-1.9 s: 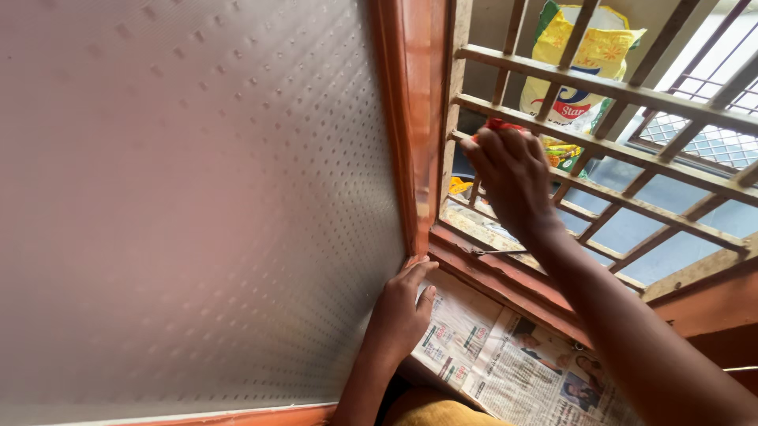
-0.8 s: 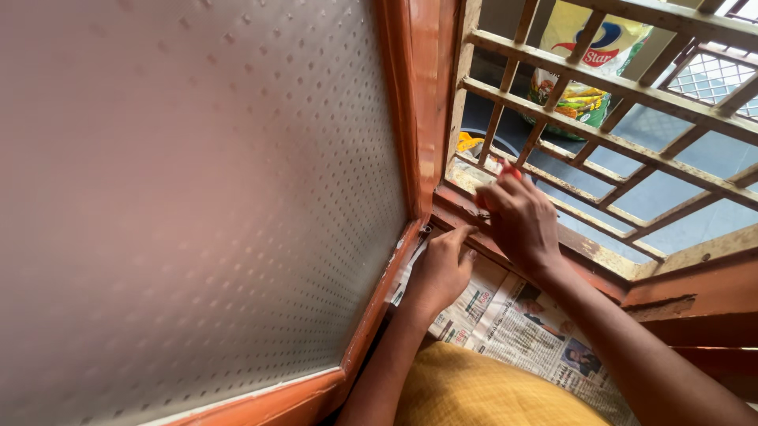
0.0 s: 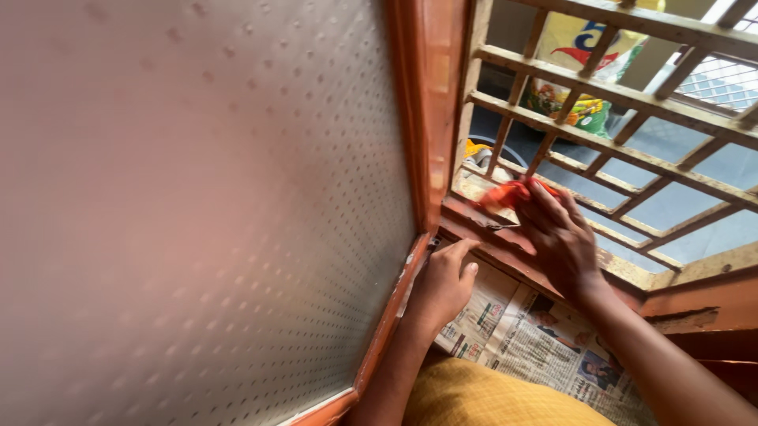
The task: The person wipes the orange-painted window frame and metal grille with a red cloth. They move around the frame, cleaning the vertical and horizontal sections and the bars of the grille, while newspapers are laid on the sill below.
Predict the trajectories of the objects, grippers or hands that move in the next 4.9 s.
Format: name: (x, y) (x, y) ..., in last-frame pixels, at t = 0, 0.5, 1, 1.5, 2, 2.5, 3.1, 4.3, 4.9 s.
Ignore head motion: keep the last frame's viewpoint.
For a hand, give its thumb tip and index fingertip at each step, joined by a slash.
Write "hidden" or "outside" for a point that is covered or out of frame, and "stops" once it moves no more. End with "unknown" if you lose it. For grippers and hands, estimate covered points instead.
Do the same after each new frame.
red cloth: (512, 194) (551, 73) (501, 132) (505, 114) (492, 179) (490, 199) (542, 214) (645, 309) (646, 306)
left hand: (474, 267)/(475, 245) (492, 260)/(493, 236) (485, 221)/(474, 189) (484, 190)/(475, 147) (478, 209)/(464, 196) (482, 228)/(458, 208) (500, 254)/(474, 224) (538, 338)/(508, 302) (483, 374)/(449, 342)
right hand: (516, 227)/(511, 200) (555, 112)/(545, 89) (534, 164)/(525, 150) (479, 162)/(477, 125) (468, 212)/(458, 182) (490, 235)/(469, 196) (510, 235)/(490, 205) (638, 325)/(638, 328) (613, 335)/(624, 285)

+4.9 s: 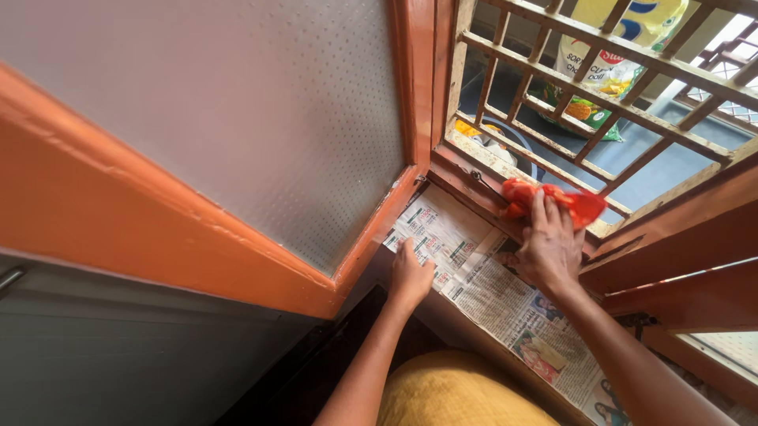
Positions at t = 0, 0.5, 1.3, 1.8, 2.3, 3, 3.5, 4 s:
red cloth: (553, 204) (538, 180) (495, 128) (472, 153) (499, 172) (535, 194) (510, 176) (470, 128)
left hand: (429, 260)/(407, 236) (421, 224)/(385, 220) (425, 211)/(396, 201) stops
right hand: (526, 227)/(540, 187) (512, 187)/(521, 161) (457, 138)/(465, 120) (457, 149)/(483, 128) (501, 165)/(514, 159) (542, 200)/(547, 185) (514, 179)/(521, 165) (464, 133)/(461, 134)

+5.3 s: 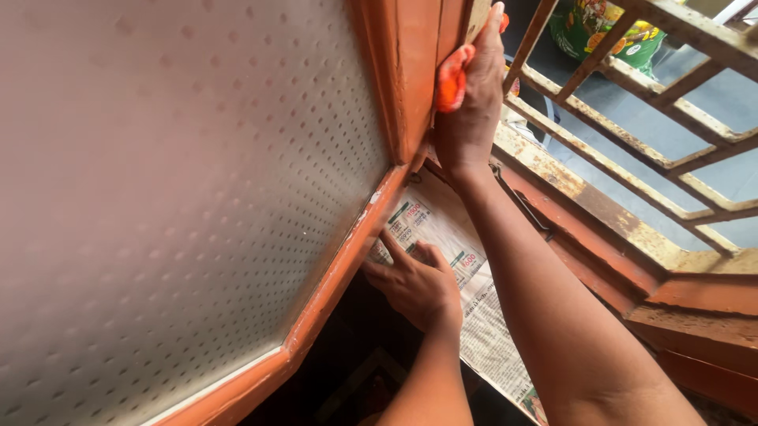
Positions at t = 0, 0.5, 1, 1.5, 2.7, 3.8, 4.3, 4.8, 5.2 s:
red cloth: (457, 76) (474, 75) (463, 136) (545, 196) (625, 228) (667, 208) (598, 273) (487, 188) (526, 197)
right hand: (456, 63)/(497, 22) (448, 101)/(478, 55) (469, 141)/(475, 108) (566, 200)/(577, 174) (662, 210)/(692, 204) (663, 190)/(746, 192) (598, 260)/(652, 248) (497, 182)/(505, 150) (536, 198)/(550, 168)

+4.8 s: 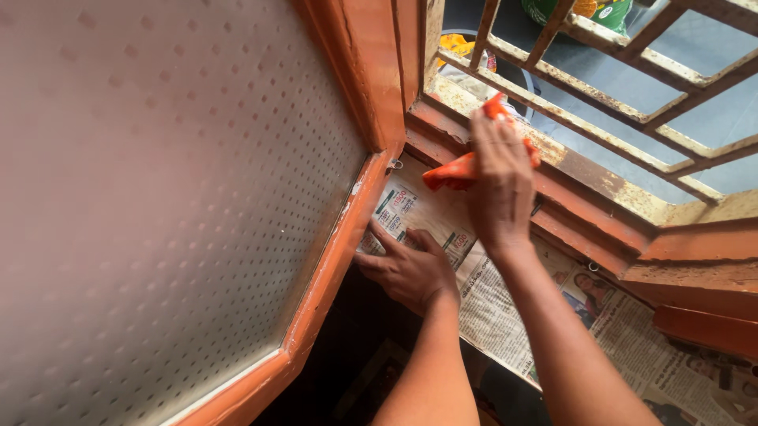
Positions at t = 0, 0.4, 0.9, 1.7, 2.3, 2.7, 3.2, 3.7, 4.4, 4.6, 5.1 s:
red cloth: (474, 156) (514, 160) (448, 100) outside hidden hidden hidden hidden hidden hidden outside
orange-framed frosted glass window shutter: (184, 183) (184, 183) (184, 183) outside hidden hidden hidden hidden hidden hidden hidden
left hand: (411, 230)/(365, 218) (412, 228)/(367, 218) (406, 227)/(358, 213) (368, 326)/(338, 318) unknown
right hand: (484, 149)/(487, 115) (524, 161)/(535, 127) (433, 113)/(434, 93) unknown

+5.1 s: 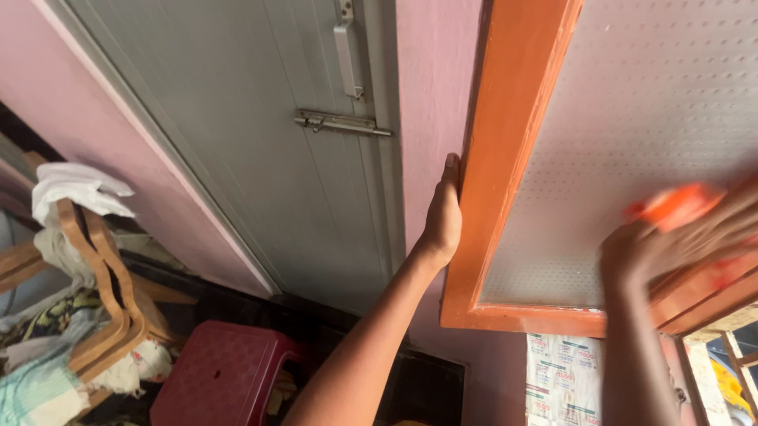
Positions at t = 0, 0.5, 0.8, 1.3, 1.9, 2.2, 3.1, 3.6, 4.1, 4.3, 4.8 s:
red cloth: (681, 211) (533, 155) (519, 227) (653, 154) (496, 298) (514, 246) (605, 68) hidden outside outside (560, 187)
orange-framed frosted glass window shutter: (622, 142) (612, 164) (593, 172) (601, 173) (596, 185) (606, 181) (718, 42) outside outside outside outside
left hand: (452, 160)/(485, 185) (442, 158)/(484, 158) (438, 155)/(478, 157) (439, 173)/(485, 194) (437, 163)/(482, 182) (445, 162)/(489, 166) (435, 103)/(489, 153) outside outside outside/(533, 43) (463, 58)/(548, 80)
right hand: (659, 195)/(719, 186) (474, 174)/(532, 136) (468, 247)/(503, 213) (623, 170)/(693, 145) (478, 297)/(513, 294) (456, 243)/(529, 225) (540, 86)/outside unknown

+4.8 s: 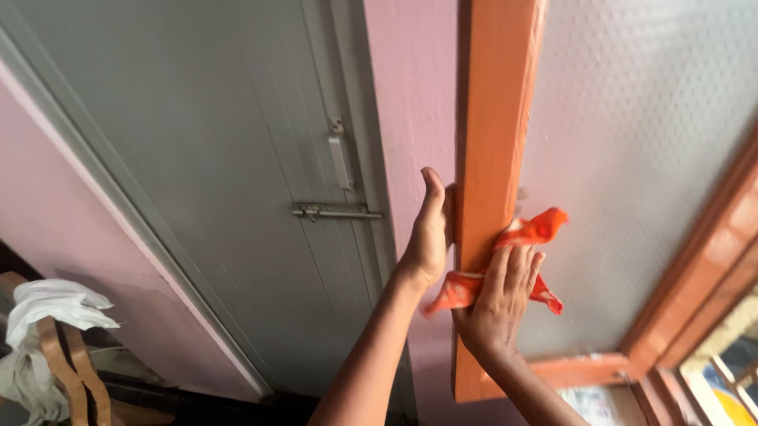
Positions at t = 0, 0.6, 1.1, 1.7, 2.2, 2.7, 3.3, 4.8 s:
red cloth: (509, 258) (493, 330) (482, 333) (527, 370) (510, 350) (614, 280) (641, 259) (517, 232)
orange-framed frosted glass window shutter: (604, 172) (582, 212) (555, 245) (550, 271) (543, 266) (544, 263) (548, 260) (554, 236)
left hand: (426, 179)/(486, 184) (469, 216)/(478, 231) (441, 246)/(460, 268) (489, 324)/(479, 326) (482, 322)/(471, 327) (477, 331)/(468, 333) (482, 247)/(478, 259) (433, 229)/(467, 246)
right hand: (449, 262)/(513, 218) (452, 345)/(490, 299) (452, 342)/(479, 303) (510, 380)/(514, 377) (494, 351)/(513, 334) (613, 265)/(662, 265) (644, 275)/(685, 280) (455, 254)/(497, 215)

